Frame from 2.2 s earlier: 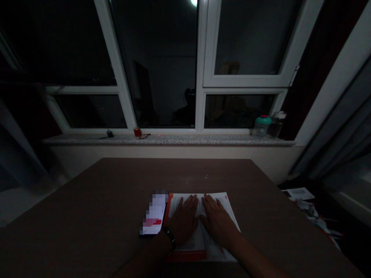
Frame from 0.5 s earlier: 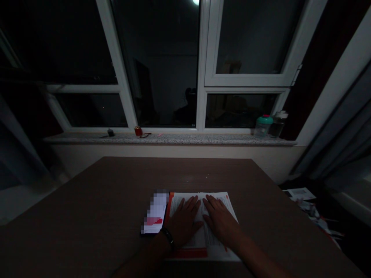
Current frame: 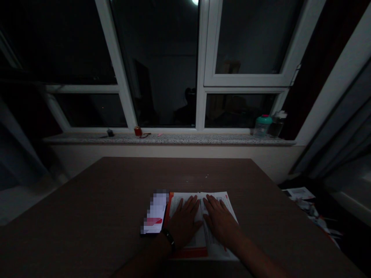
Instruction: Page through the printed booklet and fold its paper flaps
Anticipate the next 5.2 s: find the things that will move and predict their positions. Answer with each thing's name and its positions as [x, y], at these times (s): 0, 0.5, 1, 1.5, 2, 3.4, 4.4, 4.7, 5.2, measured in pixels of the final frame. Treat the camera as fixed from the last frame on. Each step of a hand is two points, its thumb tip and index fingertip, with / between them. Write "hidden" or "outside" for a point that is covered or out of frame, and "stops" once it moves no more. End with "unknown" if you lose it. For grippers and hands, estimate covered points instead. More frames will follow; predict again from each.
printed half-page with orange border: [189, 224] [188, 224] [187, 223] [183, 221] [182, 221] [181, 221] [184, 220] [186, 218] [187, 215]
white printed half-page: [222, 223] [222, 222] [223, 222] [219, 218] [221, 217] [226, 215] [304, 187] [345, 243] hidden
left hand: [202, 222]/[202, 203] [202, 222]/[201, 202] [202, 220]/[200, 202] [201, 223]/[203, 205] [202, 222]/[199, 202] [201, 226]/[205, 207] [200, 222]/[204, 208] [205, 235]/[205, 209] [208, 242]/[205, 209]

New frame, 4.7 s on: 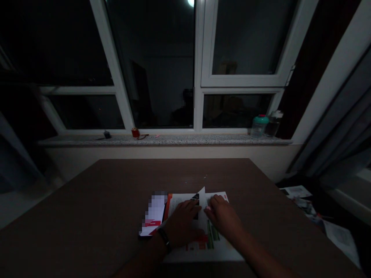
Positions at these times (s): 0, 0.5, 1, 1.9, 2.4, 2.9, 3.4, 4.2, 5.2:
printed half-page with orange border: [184, 219] [186, 216] [187, 216] [190, 214] [193, 215] [195, 216] [197, 225] [202, 235] [203, 234]
left hand: [204, 236]/[204, 210] [207, 243]/[204, 210] [208, 240]/[205, 211] [204, 236]/[204, 209] [203, 237]/[205, 210] [202, 231]/[204, 209] [201, 223]/[203, 207] [199, 216]/[203, 202] [191, 219]/[204, 216]
right hand: [209, 208]/[210, 210] [209, 208]/[210, 209] [210, 207]/[212, 208] [207, 214]/[206, 206] [209, 211]/[208, 210] [212, 204]/[207, 205] [214, 207]/[210, 205] [212, 206]/[207, 199] [210, 220]/[202, 207]

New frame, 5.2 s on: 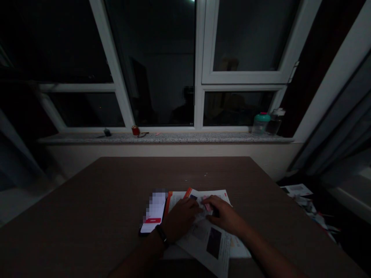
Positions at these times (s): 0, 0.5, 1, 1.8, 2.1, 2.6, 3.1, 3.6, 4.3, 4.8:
printed half-page with orange border: [203, 231] [204, 228] [197, 221] [193, 217] [190, 218] [191, 218] [200, 223] [205, 224] [205, 223] [201, 215]
small pink paper cutter: [208, 206] [208, 204] [216, 202] [223, 197] [222, 199] [222, 196] [224, 194] [218, 194] [212, 202] [212, 206]
left hand: [191, 217]/[204, 213] [200, 226]/[206, 214] [196, 220]/[201, 213] [190, 219]/[196, 208] [186, 217]/[193, 210] [189, 217]/[194, 211] [198, 231]/[203, 217] [199, 236]/[204, 218] [198, 233]/[204, 213] [194, 224]/[200, 208]
right hand: [210, 217]/[202, 205] [210, 214]/[203, 200] [215, 205]/[212, 204] [221, 200]/[216, 192] [219, 203]/[214, 195] [219, 200]/[215, 193] [224, 201]/[218, 188] [216, 203]/[212, 187] [209, 210]/[204, 198] [210, 211]/[203, 202]

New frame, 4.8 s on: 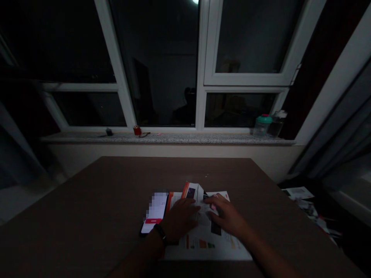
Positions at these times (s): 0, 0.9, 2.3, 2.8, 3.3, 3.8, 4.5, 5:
printed half-page with orange border: [202, 216] [200, 208] [200, 204] [200, 206] stops
small pink paper cutter: [213, 208] hidden [211, 214] [210, 216] [209, 220] hidden hidden hidden
left hand: [195, 225]/[201, 209] [196, 232]/[204, 215] [199, 229]/[203, 216] [198, 228]/[198, 222] [193, 218]/[195, 218] [189, 215]/[193, 213] [193, 218]/[196, 213] [193, 221]/[198, 211]
right hand: [211, 213]/[204, 203] [209, 216]/[202, 205] [208, 218]/[200, 208] [206, 221]/[199, 215] [205, 226]/[197, 216] [205, 229]/[196, 217] stops

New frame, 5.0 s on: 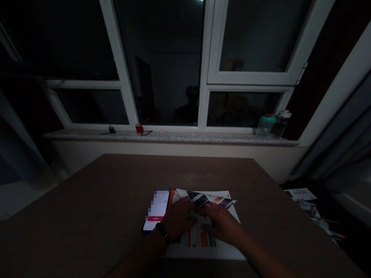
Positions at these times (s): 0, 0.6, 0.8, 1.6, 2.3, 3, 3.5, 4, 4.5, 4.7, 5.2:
printed half-page with orange border: [201, 206] [201, 206] [201, 206] [201, 206] [202, 207] [202, 206] [202, 207] [202, 206] [202, 213] [201, 214] [199, 214]
small pink paper cutter: hidden hidden hidden [210, 217] [209, 212] hidden hidden hidden [216, 210] [217, 211] [214, 206]
left hand: [194, 220]/[200, 209] [197, 223]/[200, 209] [196, 222]/[200, 210] [201, 229]/[200, 212] [202, 230]/[203, 215] [202, 230]/[203, 218] [202, 230]/[203, 218] [200, 223]/[202, 220] [199, 217]/[202, 215] [199, 214]/[203, 213] [202, 219]/[206, 211]
right hand: [206, 228]/[198, 215] [206, 229]/[198, 215] [207, 230]/[198, 216] [209, 221]/[198, 215] [208, 218]/[200, 205] [210, 212]/[202, 200] [210, 212]/[202, 198] [211, 214]/[203, 197] [216, 214]/[210, 211] [214, 213]/[209, 213] [212, 207]/[205, 204]

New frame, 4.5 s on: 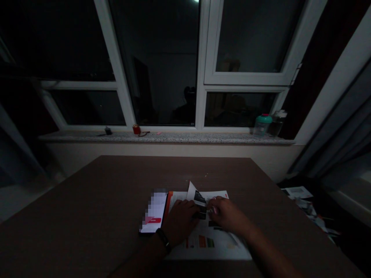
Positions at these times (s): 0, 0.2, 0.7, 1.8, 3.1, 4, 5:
small pink paper cutter: [214, 210] [215, 211] [212, 207] [211, 201] [212, 206] [213, 216] [213, 210]
left hand: [197, 218]/[200, 216] [197, 215]/[201, 214] [200, 220]/[204, 212] [201, 222]/[204, 211] [201, 222]/[206, 212] [199, 225]/[205, 213] [196, 219]/[203, 209]
right hand: [214, 214]/[208, 211] [212, 214]/[207, 213] [210, 208]/[203, 204] [211, 205]/[208, 203] [210, 209]/[209, 207] [213, 224]/[209, 218] [212, 220]/[209, 210]

